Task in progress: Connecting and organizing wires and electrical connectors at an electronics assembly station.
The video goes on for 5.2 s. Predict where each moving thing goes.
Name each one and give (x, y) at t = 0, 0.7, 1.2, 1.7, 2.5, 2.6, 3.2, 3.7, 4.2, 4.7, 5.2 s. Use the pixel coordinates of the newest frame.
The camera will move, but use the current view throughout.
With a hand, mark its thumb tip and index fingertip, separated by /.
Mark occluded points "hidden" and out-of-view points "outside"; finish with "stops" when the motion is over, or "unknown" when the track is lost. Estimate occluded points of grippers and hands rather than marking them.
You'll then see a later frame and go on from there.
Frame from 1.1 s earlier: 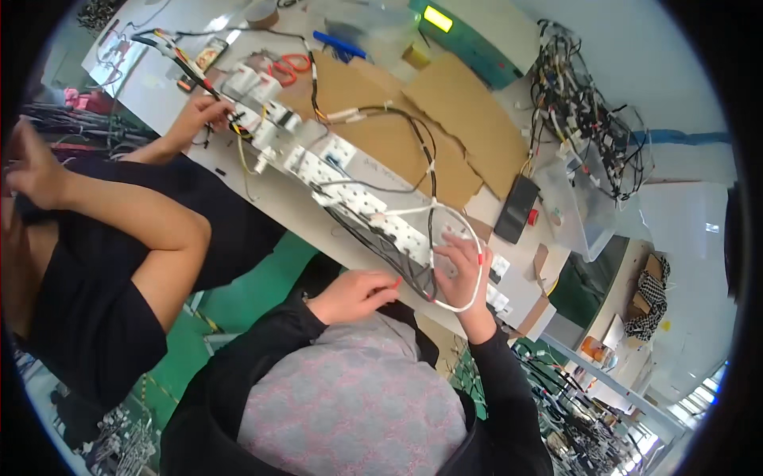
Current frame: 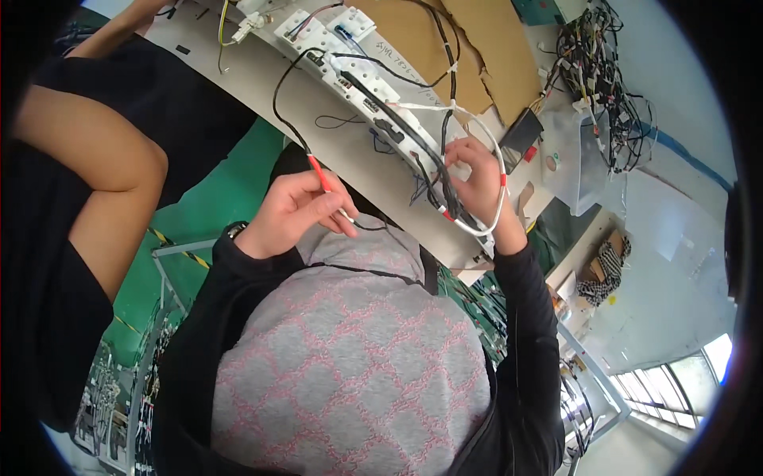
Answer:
black and white wire harness with red bands: (387, 113) (383, 124) (394, 131) (397, 135) (513, 149) (508, 148) (465, 102) (460, 100) (463, 103) (463, 102) (456, 101)
left hand: (340, 199)/(350, 212) (332, 185)/(341, 193) (353, 200)/(361, 205) (461, 234)/(463, 249) (505, 242)/(508, 226) (495, 235)/(497, 226) (456, 169)/(460, 166) (459, 152)/(470, 148) (461, 154)/(472, 150) (462, 153)/(476, 146) (458, 159)/(477, 150)
right hand: (445, 178)/(450, 168) (446, 181)/(449, 178) (443, 187)/(448, 178) (444, 256)/(444, 233) (549, 220)/(538, 221) (542, 219)/(532, 194) (471, 206)/(474, 198) (478, 177)/(493, 171) (464, 174)/(487, 167) (467, 165)/(481, 164) (459, 164)/(469, 167)

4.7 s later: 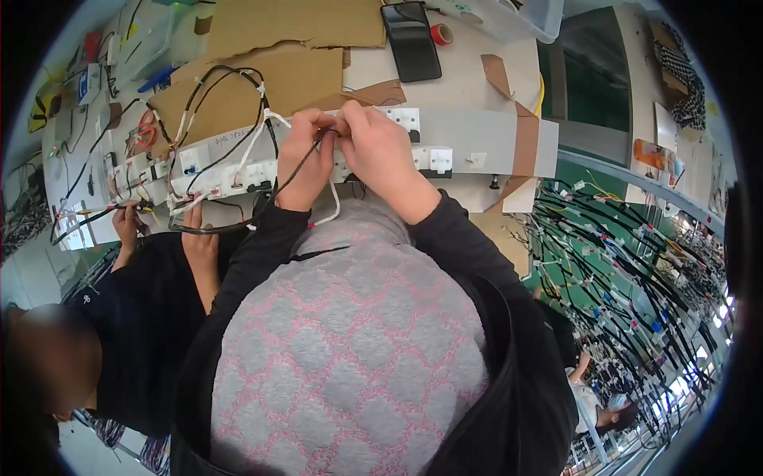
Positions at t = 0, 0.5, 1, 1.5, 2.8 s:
black and white wire harness with red bands: (265, 118) (268, 120) (251, 160) (263, 179) (282, 161)
left hand: (331, 131)/(324, 119) (330, 140)/(329, 119) (344, 142)/(342, 118) (304, 240)/(310, 221) (226, 205)/(189, 194)

